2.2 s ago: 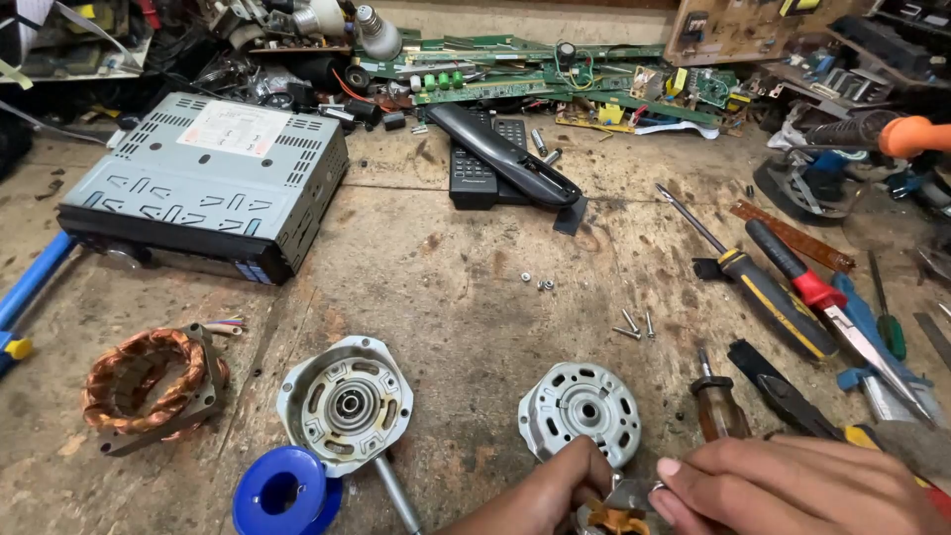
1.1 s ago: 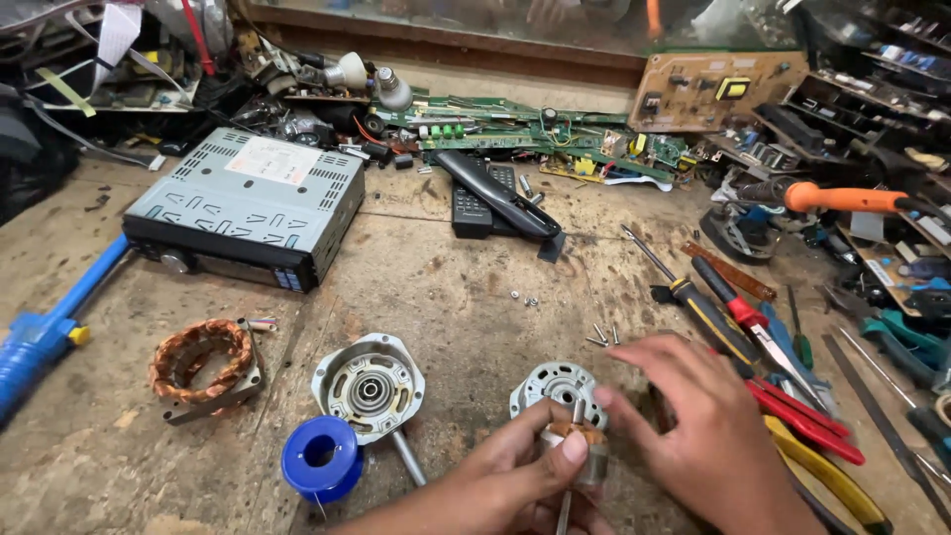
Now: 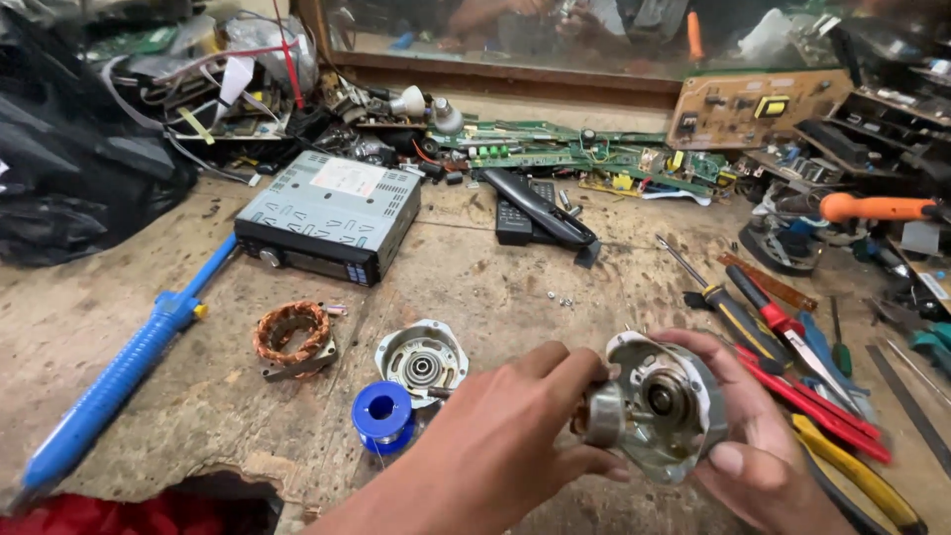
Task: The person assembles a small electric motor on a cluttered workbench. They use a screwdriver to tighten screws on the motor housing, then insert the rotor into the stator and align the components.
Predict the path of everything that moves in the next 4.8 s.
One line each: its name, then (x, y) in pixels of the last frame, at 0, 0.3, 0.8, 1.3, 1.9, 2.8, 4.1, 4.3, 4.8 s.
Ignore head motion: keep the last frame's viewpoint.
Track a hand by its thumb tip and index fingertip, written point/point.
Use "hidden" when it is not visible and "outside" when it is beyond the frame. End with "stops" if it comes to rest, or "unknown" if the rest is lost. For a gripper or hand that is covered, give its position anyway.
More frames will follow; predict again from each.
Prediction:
motor rotor with steel shaft: (597, 415) (573, 400) (564, 408) (571, 415) (560, 420) (589, 429) (581, 421) stops
gray vented motor end cap: (667, 403) (632, 411) (629, 414) (640, 422) (655, 431) (641, 437) (621, 429) stops
left hand: (621, 483)/(594, 387) (572, 447)/(564, 374) (547, 412)/(551, 397) (548, 421)/(561, 389) (559, 409)/(573, 383) (570, 435)/(588, 385) (568, 445)/(586, 376) stops
right hand: (719, 452)/(657, 338) (661, 460)/(621, 351) (636, 472)/(630, 365) (652, 475)/(635, 373) (674, 457)/(641, 381) (672, 401)/(620, 469) (690, 378)/(666, 347) (672, 400)/(661, 342) (618, 516)/(623, 337)

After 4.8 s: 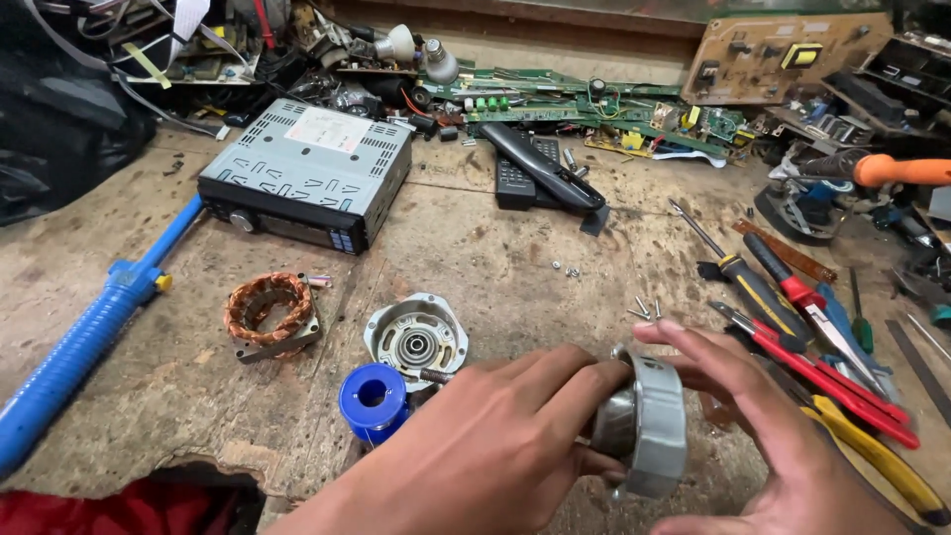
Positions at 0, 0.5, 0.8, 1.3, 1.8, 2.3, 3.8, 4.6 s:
left hand: (593, 446)/(621, 375) (580, 438)/(615, 364) (594, 448)/(613, 367) (596, 445)/(618, 388) (573, 437)/(618, 364) (581, 442)/(609, 366) (573, 432)/(619, 368) (606, 463)/(617, 368)
right hand: (651, 526)/(659, 320) (645, 503)/(652, 347) (638, 504)/(651, 346) (682, 450)/(614, 404) (687, 467)/(659, 317) (665, 474)/(632, 355) (640, 501)/(637, 344) (748, 390)/(627, 388)

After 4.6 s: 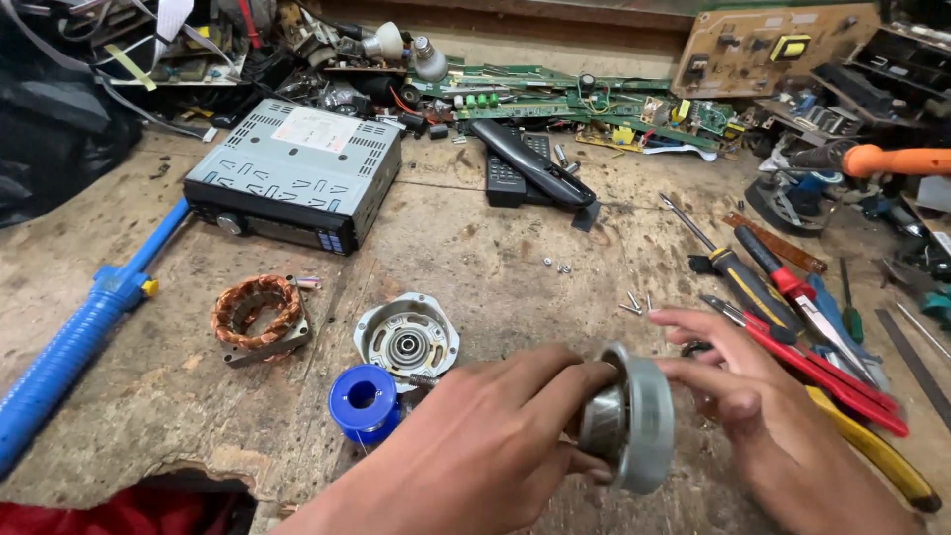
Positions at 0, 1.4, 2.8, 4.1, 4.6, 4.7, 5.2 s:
motor rotor with steel shaft: (600, 419) (575, 388) (545, 359) stops
gray vented motor end cap: (639, 421) (724, 360) (651, 422) (601, 468) (605, 468) (605, 472) (615, 469)
left hand: (599, 464)/(609, 369) (589, 441)/(580, 342) (643, 523)/(627, 319) outside/(594, 398) outside/(627, 397) outside/(630, 401) outside/(648, 404)
right hand: (738, 389)/(621, 388) (720, 431)/(750, 312) (656, 476)/(676, 358) (684, 395)/(714, 353) (732, 358)/(740, 318) (773, 363)/(787, 322) (796, 395)/(807, 388)

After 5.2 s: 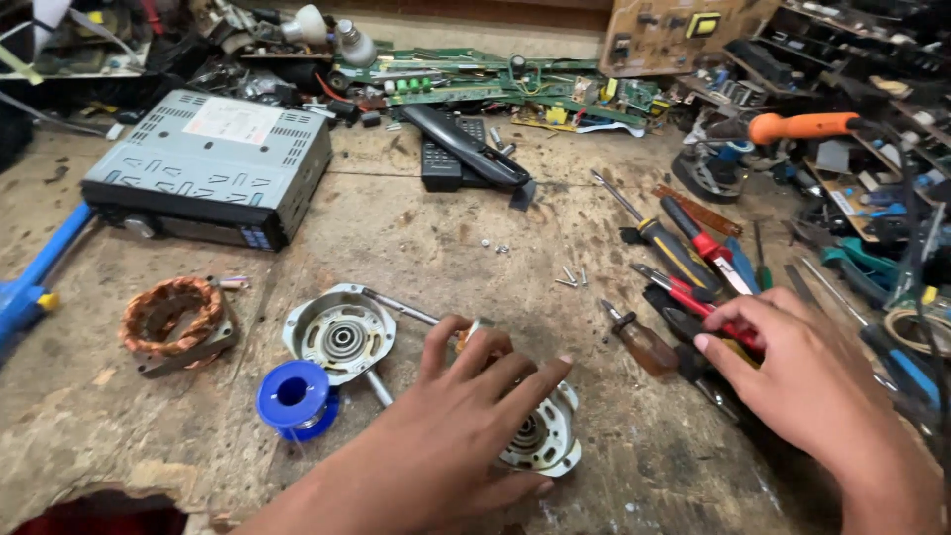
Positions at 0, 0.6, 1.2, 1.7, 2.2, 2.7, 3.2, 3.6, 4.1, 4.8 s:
gray vented motor end cap: (535, 429) (542, 417) (496, 341) (481, 336) (493, 346) (490, 357) (486, 340) (472, 329) (478, 336) (518, 423)
small black cleaning brush: (728, 404) (728, 404) (723, 399) (718, 401) (723, 353) (590, 326) (622, 316) (607, 331) (622, 316) (640, 331)
left hand: (554, 491)/(563, 365) (566, 489)/(581, 347) (433, 273)/(530, 269) (421, 265)/(523, 275) (437, 279)/(531, 276) (441, 294)/(529, 300) (434, 275)/(519, 274) (418, 269)/(508, 269) (430, 278)/(515, 279) (544, 489)/(548, 327)
right hand: (704, 343)/(714, 336) (714, 383)/(730, 365) (729, 384)/(738, 397) (721, 417)/(732, 416) (714, 368)/(700, 331) (586, 348)/(574, 321) (620, 319)/(614, 309) (604, 343)/(596, 330) (616, 319)/(614, 305) (640, 343)/(619, 308)

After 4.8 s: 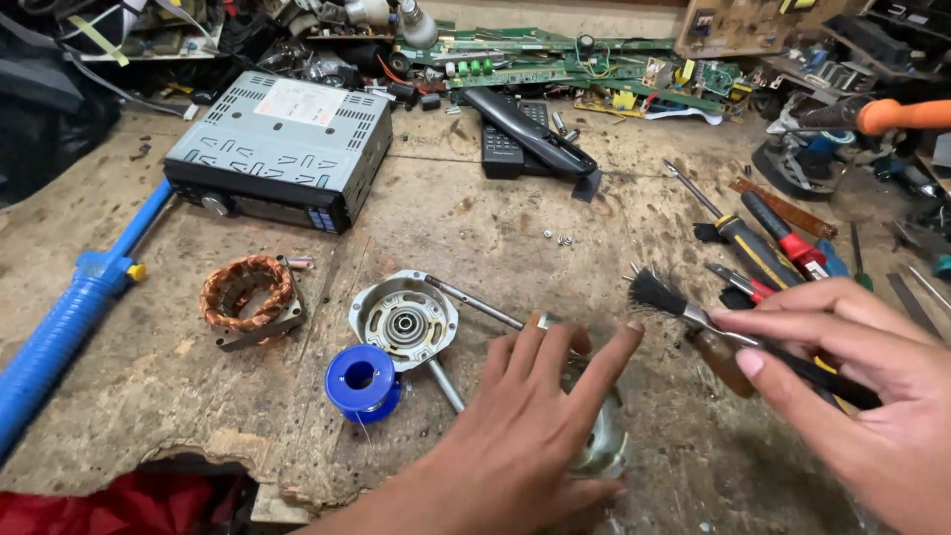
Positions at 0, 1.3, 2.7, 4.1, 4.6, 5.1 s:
gray vented motor end cap: (597, 428) (567, 411) (572, 414) (561, 412) (566, 404) (563, 350)
small black cleaning brush: (743, 339) (619, 393) (620, 397) (597, 355) (595, 385) (615, 390)
left hand: (622, 500)/(636, 328) (582, 488)/(542, 344) (573, 477)/(552, 356) (579, 471)/(538, 351) (585, 472)/(544, 348) (567, 429)/(549, 296)
right hand: (743, 353)/(717, 312) (613, 403)/(599, 389) (619, 402)/(614, 390) (583, 371)/(592, 359) (591, 405)/(573, 399) (610, 416)/(570, 395)

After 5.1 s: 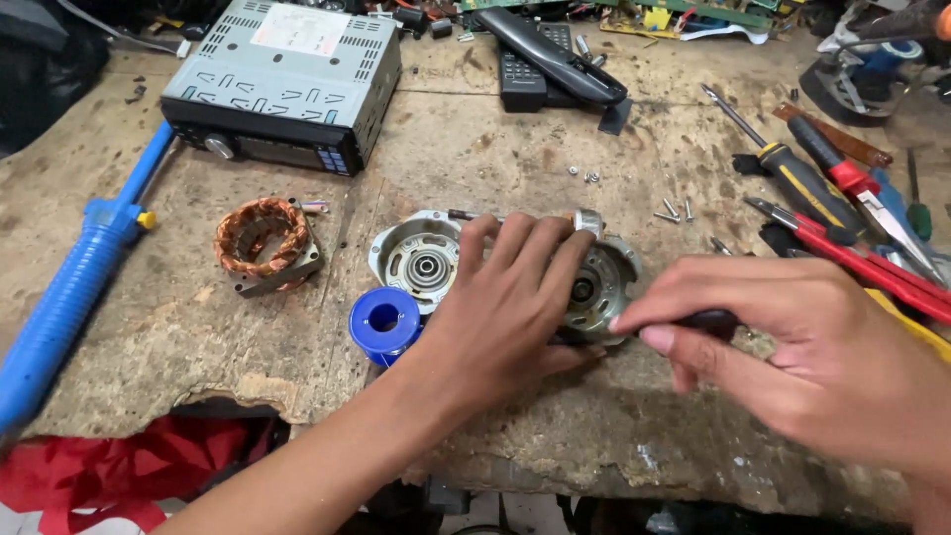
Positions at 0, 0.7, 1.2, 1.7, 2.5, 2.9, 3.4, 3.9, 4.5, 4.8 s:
gray vented motor end cap: (594, 288) (602, 296) (599, 294) (606, 297) (601, 292) (600, 293) (602, 292) (599, 288) (569, 289) (569, 289)
silver motor housing with bearing and mounting rod: (423, 262) (423, 262) (423, 262) (423, 262) (423, 262) (423, 262) (423, 262) (423, 262) (432, 267) (445, 255)
small black cleaning brush: (661, 324) (656, 296) (638, 308) (666, 272) (652, 284) (661, 304) (637, 295) (674, 318) (658, 292) (689, 275)
left hand: (598, 369)/(580, 230) (597, 364)/(589, 238) (580, 353)/(581, 238) (599, 344)/(596, 234) (599, 356)/(590, 234) (584, 357)/(588, 235) (587, 352)/(591, 237) (600, 364)/(584, 226) (480, 317)/(417, 175) (485, 307)/(427, 143)
right hand: (656, 351)/(611, 330) (658, 303)/(643, 286) (624, 333)/(603, 326) (676, 285)/(656, 279) (667, 302)/(646, 292) (670, 324)/(652, 305) (667, 342)/(620, 303) (672, 340)/(632, 333) (682, 305)/(642, 305) (715, 293)/(669, 287)

